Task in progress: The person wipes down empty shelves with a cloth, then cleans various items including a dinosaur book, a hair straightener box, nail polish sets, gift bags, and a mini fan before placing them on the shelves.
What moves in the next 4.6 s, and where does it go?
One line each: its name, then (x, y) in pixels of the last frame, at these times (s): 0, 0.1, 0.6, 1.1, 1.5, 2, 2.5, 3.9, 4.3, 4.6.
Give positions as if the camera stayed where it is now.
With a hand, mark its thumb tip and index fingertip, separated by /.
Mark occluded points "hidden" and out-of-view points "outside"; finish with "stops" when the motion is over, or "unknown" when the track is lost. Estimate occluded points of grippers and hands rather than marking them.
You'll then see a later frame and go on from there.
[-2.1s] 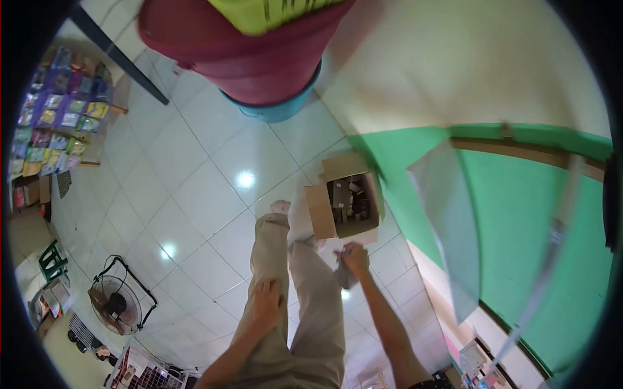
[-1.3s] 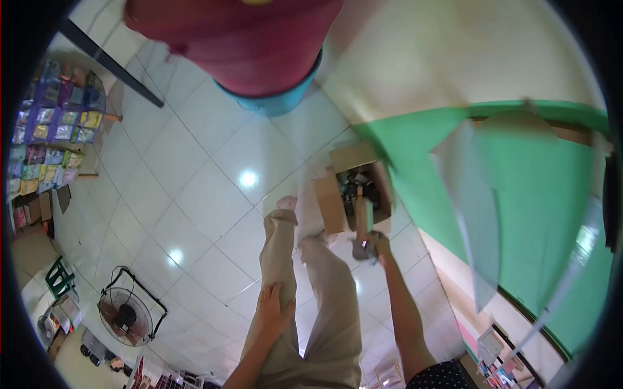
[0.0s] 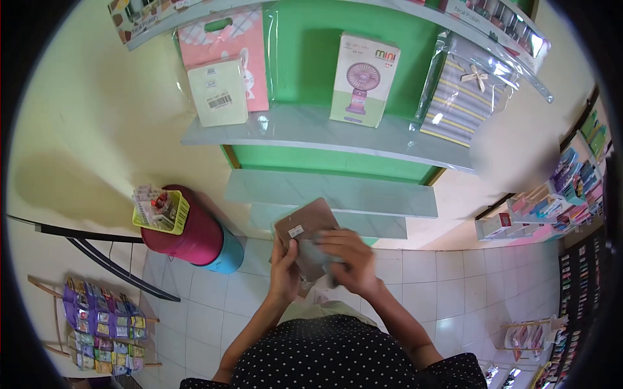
gray cleaning cloth: (318, 258) (388, 247) (356, 276) (481, 186) (475, 168) (485, 175) (501, 199) (295, 273) (297, 274) (300, 276)
brown wrapped case: (307, 231) (313, 234) (327, 238) (476, 129) (464, 122) (468, 123) (469, 124) hidden hidden hidden
left hand: (293, 242)/(285, 222) (292, 232)/(294, 216) (326, 234)/(340, 221) (468, 120)/(459, 105) (458, 118)/(449, 99) (454, 135)/(443, 111) (446, 143)/(435, 123) (299, 305)/(298, 302) (297, 296)/(297, 294) unknown
right hand: (342, 253)/(335, 237) (391, 241)/(381, 230) (360, 265)/(363, 248) (472, 165)/(477, 148) (464, 148)/(471, 134) (470, 159)/(479, 143) (493, 175)/(498, 160) (295, 275)/(291, 270) (292, 273)/(290, 263) unknown

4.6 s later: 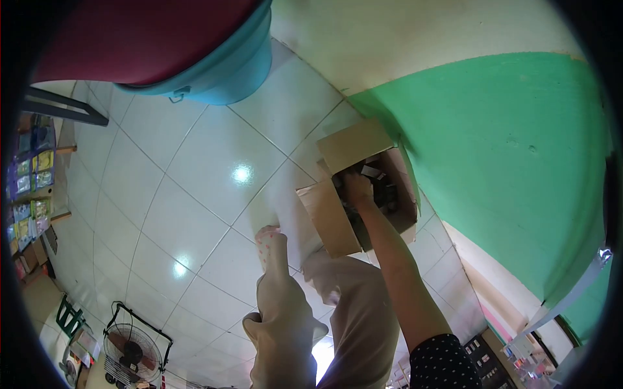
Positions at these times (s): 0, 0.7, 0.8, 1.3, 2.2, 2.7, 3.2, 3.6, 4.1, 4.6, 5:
gray cleaning cloth: (372, 244) (388, 280) (397, 334) hidden hidden hidden hidden hidden hidden hidden hidden
small white and pink carton: hidden (372, 242) (374, 306) hidden hidden hidden hidden hidden hidden hidden hidden
small white and pink carton: hidden (385, 240) (387, 299) hidden hidden hidden hidden hidden hidden hidden hidden

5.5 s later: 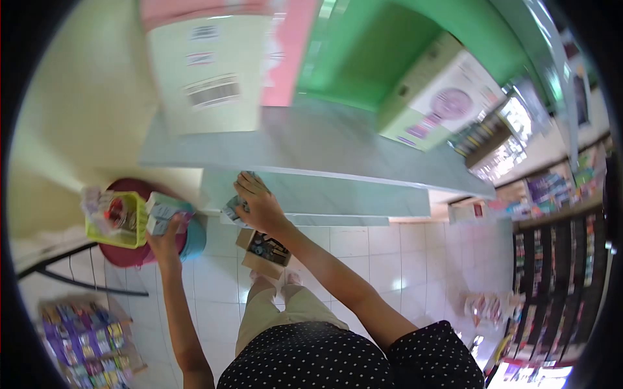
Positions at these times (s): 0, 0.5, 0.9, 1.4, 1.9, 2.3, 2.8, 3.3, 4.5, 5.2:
gray cleaning cloth: (235, 207) (419, 205) (325, 198) (241, 234) (248, 202) (250, 207) (253, 214) (247, 212) (248, 214) (313, 300)
small white and pink carton: (159, 224) (172, 241) (173, 260) (179, 211) (211, 172) (214, 176) (218, 182) (210, 180) (208, 182) (208, 187)
small white and pink carton: (167, 207) (181, 224) (179, 243) (194, 201) (227, 169) (229, 175) (232, 183) (224, 182) stops
left hand: (178, 217)/(168, 207) (187, 232)/(175, 222) (191, 252)/(182, 243) (206, 216)/(199, 202) (224, 190)/(223, 165) (221, 190)/(217, 171) (225, 197)/(224, 174) (215, 197)/(215, 180) (210, 196)/(206, 180) (261, 309)/(254, 304)
right hand: (242, 202)/(242, 181) (423, 201)/(426, 191) (331, 192)/(330, 178) (218, 215)/(210, 194) (229, 182)/(237, 165) (231, 190)/(240, 176) (236, 196)/(244, 184) (230, 195)/(237, 184) (231, 198)/(233, 177) (299, 295)/(297, 291)

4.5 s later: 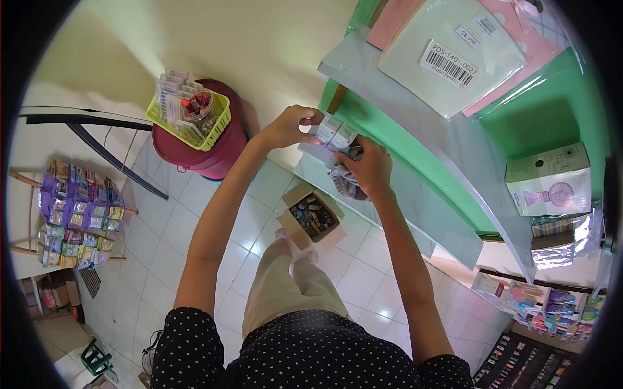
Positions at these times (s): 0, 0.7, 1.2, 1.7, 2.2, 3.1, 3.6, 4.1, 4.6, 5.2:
gray cleaning cloth: (347, 180) (333, 288) hidden hidden hidden (296, 293) (341, 334) (410, 329) (417, 301) (376, 167)
small white and pink carton: hidden hidden hidden hidden hidden (275, 275) (323, 304) (369, 301) (343, 254) (331, 93)
small white and pink carton: hidden hidden hidden hidden hidden (291, 271) (319, 273) (360, 275) (418, 273) (372, 126)
left hand: (319, 143)/(323, 126) (282, 270)/(276, 262) (299, 269)/(296, 263) (306, 264)/(303, 258) (305, 267)/(302, 261) (281, 273)/(286, 263) (325, 316)/(327, 302) (378, 315)/(371, 289) (348, 252)/(346, 235) (330, 95)/(336, 74)
right hand: (339, 157)/(351, 139) (323, 276)/(323, 272) (309, 228)/(304, 221) (304, 226)/(301, 223) (312, 230)/(311, 227) (287, 283)/(293, 271) (348, 319)/(347, 304) (411, 321)/(418, 309) (424, 282)/(425, 271) (375, 134)/(386, 126)

